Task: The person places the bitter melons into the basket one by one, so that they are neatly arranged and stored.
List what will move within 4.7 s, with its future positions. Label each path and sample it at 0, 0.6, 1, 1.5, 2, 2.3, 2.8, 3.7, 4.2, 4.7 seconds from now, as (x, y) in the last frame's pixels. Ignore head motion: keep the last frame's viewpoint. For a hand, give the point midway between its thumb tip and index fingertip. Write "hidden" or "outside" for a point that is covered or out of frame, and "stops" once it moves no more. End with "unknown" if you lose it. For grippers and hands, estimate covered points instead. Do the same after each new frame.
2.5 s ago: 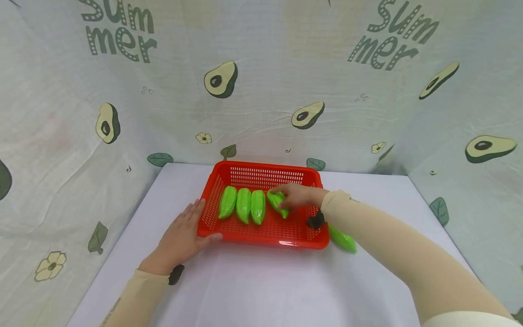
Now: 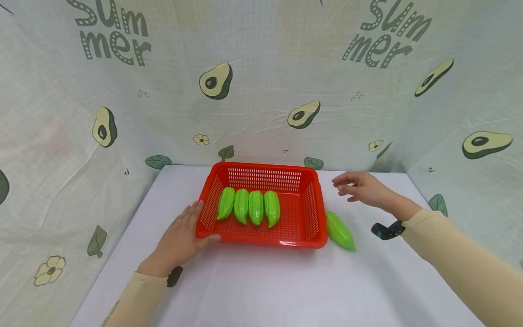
green bitter melon: (340, 231) (340, 231) (341, 228) (343, 227) (343, 226) (346, 224) (349, 192) (292, 189) (290, 200) (287, 206)
right hand: (338, 189) (339, 222) (339, 223) (341, 226) (341, 226) (344, 222) (349, 190) (291, 187) (287, 197) (285, 203)

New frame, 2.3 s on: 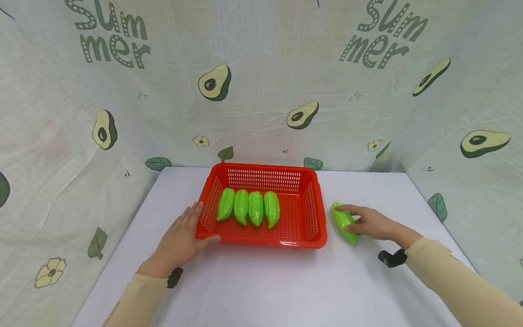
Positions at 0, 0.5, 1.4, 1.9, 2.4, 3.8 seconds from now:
green bitter melon: (345, 223) (347, 192) (291, 189) (290, 200) (286, 207) hidden
right hand: (344, 222) (348, 190) (290, 187) (287, 197) (285, 204) unknown

